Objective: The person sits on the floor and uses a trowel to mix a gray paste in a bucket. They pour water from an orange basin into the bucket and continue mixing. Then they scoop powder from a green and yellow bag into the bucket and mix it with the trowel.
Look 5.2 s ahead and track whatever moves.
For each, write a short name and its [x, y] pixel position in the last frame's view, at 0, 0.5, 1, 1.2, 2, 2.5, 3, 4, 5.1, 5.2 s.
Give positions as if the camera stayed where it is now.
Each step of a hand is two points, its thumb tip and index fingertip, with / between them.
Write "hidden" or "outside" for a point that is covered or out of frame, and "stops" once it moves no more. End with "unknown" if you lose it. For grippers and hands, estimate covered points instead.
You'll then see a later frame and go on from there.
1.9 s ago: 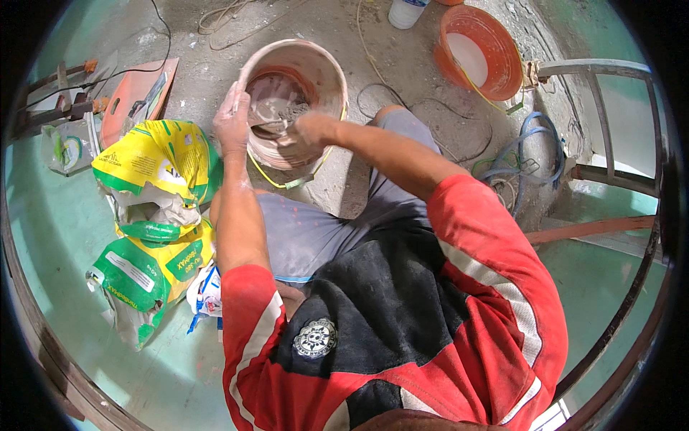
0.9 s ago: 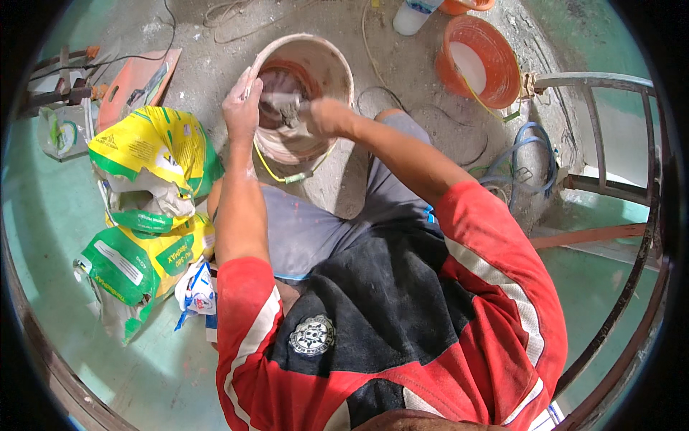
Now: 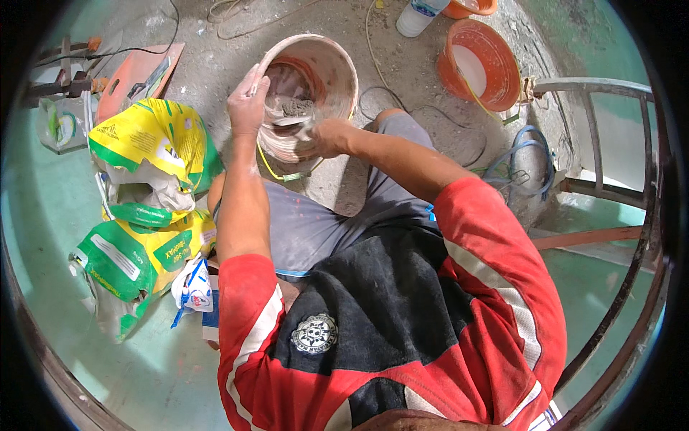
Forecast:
paste-coated mixing bucket with yellow handle: [305, 97] [305, 99] [305, 95] [310, 95] [315, 94] [311, 91] [309, 91] [315, 92] stops
wooden-handled trowel: [299, 123] [298, 115] [317, 142] [335, 96] [364, 53] [343, 71] [323, 61] [320, 94] [339, 168] [337, 165]
left hand: [268, 76]/[257, 65] [269, 78]/[258, 68] [271, 78]/[260, 67] [286, 75]/[275, 61] [298, 69]/[288, 56] [288, 67]/[275, 56] [276, 69]/[263, 59] [284, 73]/[272, 62] [280, 87]/[262, 80] [284, 90]/[267, 83]
right hand: [311, 144]/[307, 135] [325, 135]/[314, 129] [343, 160]/[343, 155] [358, 113]/[362, 112] [387, 95]/[386, 84] [353, 93]/[360, 91] [339, 77]/[331, 68] [333, 122]/[337, 115] [361, 185]/[355, 158] [360, 183]/[354, 156]

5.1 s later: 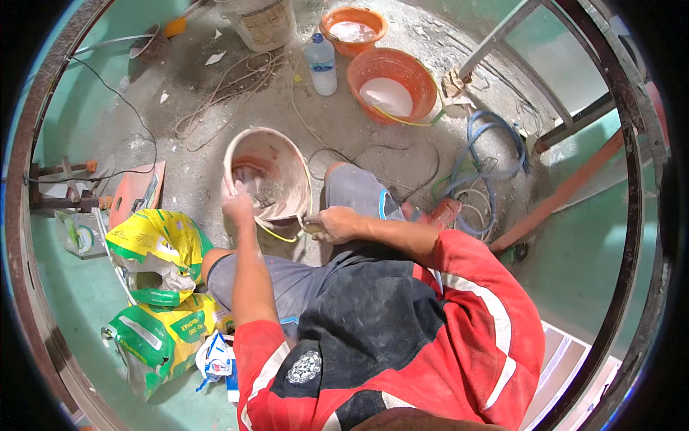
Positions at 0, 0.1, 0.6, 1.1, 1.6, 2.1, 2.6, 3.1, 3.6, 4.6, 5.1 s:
paste-coated mixing bucket with yellow handle: [268, 175] [267, 172] [266, 168] [219, 111] [232, 98] [229, 98] [218, 100] [223, 85] stops
wooden-handled trowel: [303, 228] [300, 227] [284, 201] [232, 165] [241, 84] stops
plastic water bottle with blue cap: [322, 66] [322, 66] [322, 66] [322, 66] [322, 66] [322, 66] [322, 66] [322, 66] [321, 61] [319, 72] [262, 30]
left hand: [233, 179]/[221, 177] [237, 180]/[225, 178] [230, 193]/[221, 189] [169, 134]/[165, 130] [197, 118]/[198, 115] [204, 115]/[206, 119] [192, 113]/[186, 123] [309, 45]/[308, 29] [322, 44]/[318, 36] [324, 59]/[322, 51] [250, 3]/[247, 3]
right hand: [316, 235]/[305, 215] [314, 234]/[304, 214] [300, 217]/[294, 200] [259, 162]/[258, 126] [372, 157]/[382, 141] [256, 129]/[262, 112] [308, 120]/[312, 106] [361, 92]/[358, 82] [425, 56]/[435, 54] [437, 99]/[439, 108] [448, 101]/[447, 110]

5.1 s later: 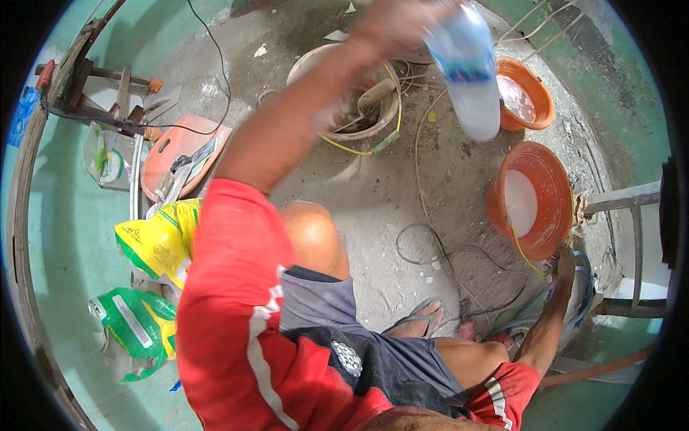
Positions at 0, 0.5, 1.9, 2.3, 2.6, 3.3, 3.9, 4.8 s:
paste-coated mixing bucket with yellow handle: [350, 99] [350, 99] [350, 99] [350, 99] [347, 88] [526, 130] [519, 216] [523, 211]
plastic water bottle with blue cap: [466, 67] [197, 60] [235, 117] stops
orange bucket with yellow handle and white liquid: [531, 200] [532, 201] [454, 206] [397, 215] [388, 229] [339, 146] [273, 44] [254, 72]
left hand: [462, 6]/[448, 1] [170, 36]/[159, 44] [491, 309]/[503, 273] [425, 287]/[423, 264] [354, 279]/[361, 248] [269, 45]/[280, 62] [223, 3]/[225, 8] [214, 27]/[196, 35]
right hand: [565, 241]/[558, 245] [564, 238]/[559, 242] [583, 193]/[558, 161] [443, 122]/[447, 126] [372, 115]/[377, 115] [554, 183]/[548, 184] [526, 265]/[521, 263] [546, 258]/[561, 259]

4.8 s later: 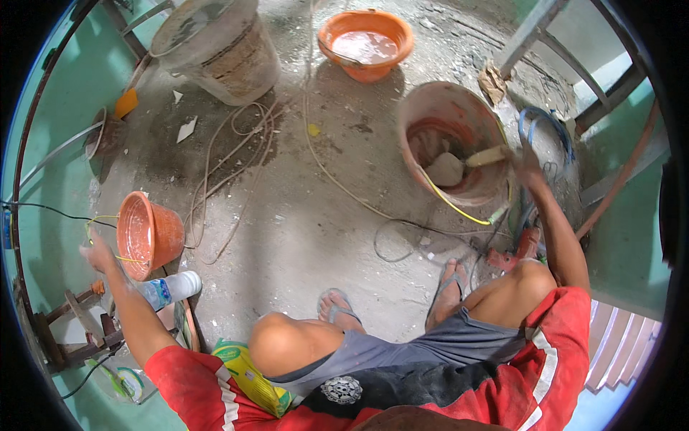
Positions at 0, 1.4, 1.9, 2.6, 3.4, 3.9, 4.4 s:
paste-coated mixing bucket with yellow handle: [452, 143] [452, 143] [452, 143] [417, 132] [398, 142] [399, 143] [403, 145]
wooden-handled trowel: [463, 165] [525, 139] [518, 134] [482, 110] [460, 104] [464, 104] [466, 108]
bright orange water basin: [365, 44] [351, 47] [348, 52] [360, 25] [361, 42] [370, 46] [375, 50]
left hand: [89, 230]/[84, 248] [343, 67]/[336, 66] [327, 70]/[318, 63] [318, 43]/[308, 34] [329, 45]/[319, 23] [329, 48]/[324, 25] [335, 46]/[325, 23]
right hand: [500, 147]/[511, 134] [531, 204]/[530, 196] [502, 160]/[498, 162] [465, 144]/[461, 142] [446, 139]/[454, 141] [445, 142]/[452, 139] [449, 142]/[455, 145]

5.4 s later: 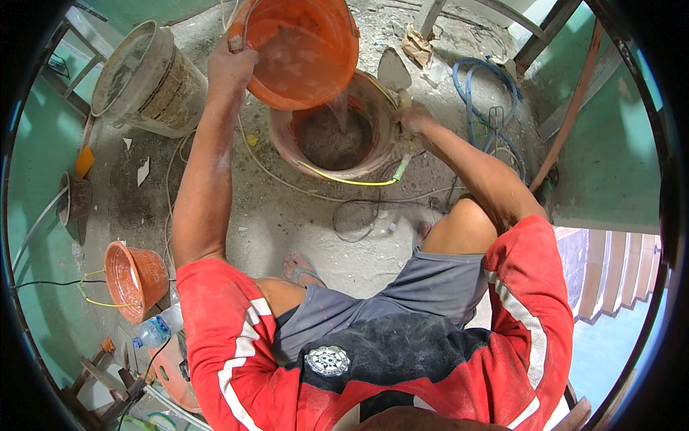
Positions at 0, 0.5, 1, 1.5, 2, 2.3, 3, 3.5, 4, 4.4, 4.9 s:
paste-coated mixing bucket with yellow handle: [335, 131] [333, 131] [337, 129] [338, 129] [333, 132] [336, 130] [332, 131] [342, 127] [343, 121] [338, 124] [336, 123]
bright orange water basin: [296, 51] [297, 52] [300, 50] [301, 49] [298, 54] [305, 50] [304, 51] [298, 33] [248, 31] [245, 39] [249, 39]
left hand: [254, 55]/[246, 33] [260, 50]/[252, 29] [256, 51]/[250, 31] [260, 50]/[253, 28] [263, 48]/[256, 31] [270, 43]/[260, 25] [268, 43]/[259, 27] [260, 39]/[246, 31] [210, 41]/[199, 42] [209, 46]/[202, 49] [210, 47]/[205, 48]
right hand: [391, 117]/[396, 113] [399, 117]/[397, 116] [393, 116]/[396, 116] [392, 121]/[394, 119] [393, 117]/[397, 119] [397, 116]/[396, 118] [391, 116]/[396, 120] [402, 118]/[399, 118] [407, 115]/[399, 117] [394, 116]/[398, 115] [392, 113]/[401, 115]

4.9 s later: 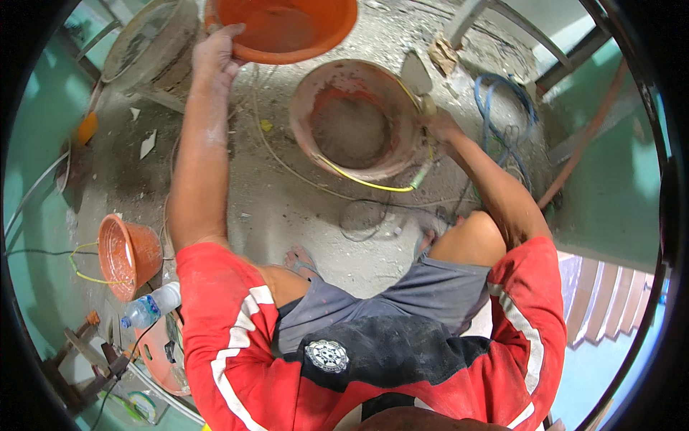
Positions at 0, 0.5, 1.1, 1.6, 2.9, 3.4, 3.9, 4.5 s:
paste-coated mixing bucket with yellow handle: [356, 120] [362, 119] [367, 122] [359, 121] [352, 125] [350, 129] [279, 215] [257, 244]
wooden-handled trowel: [418, 82] [421, 82] [423, 85] [424, 72] [392, 62] [389, 62] [287, 118] [250, 168]
bright orange water basin: [282, 22] outside [80, 99] [116, 166] [140, 169] stops
left hand: [242, 23]/[234, 24] [218, 9]/[213, 9] [63, 104]/[58, 108] [112, 185]/[111, 187] [314, 149]/[306, 151] [318, 170]/[304, 156] [268, 264]/[250, 254] [254, 356]/[229, 369]
right hand: [415, 119]/[422, 121] [422, 123]/[423, 124] [428, 125]/[423, 126] [431, 121]/[438, 113] [404, 105]/[406, 95] [399, 104]/[399, 103] [320, 162]/[320, 152] [280, 202]/[281, 191]

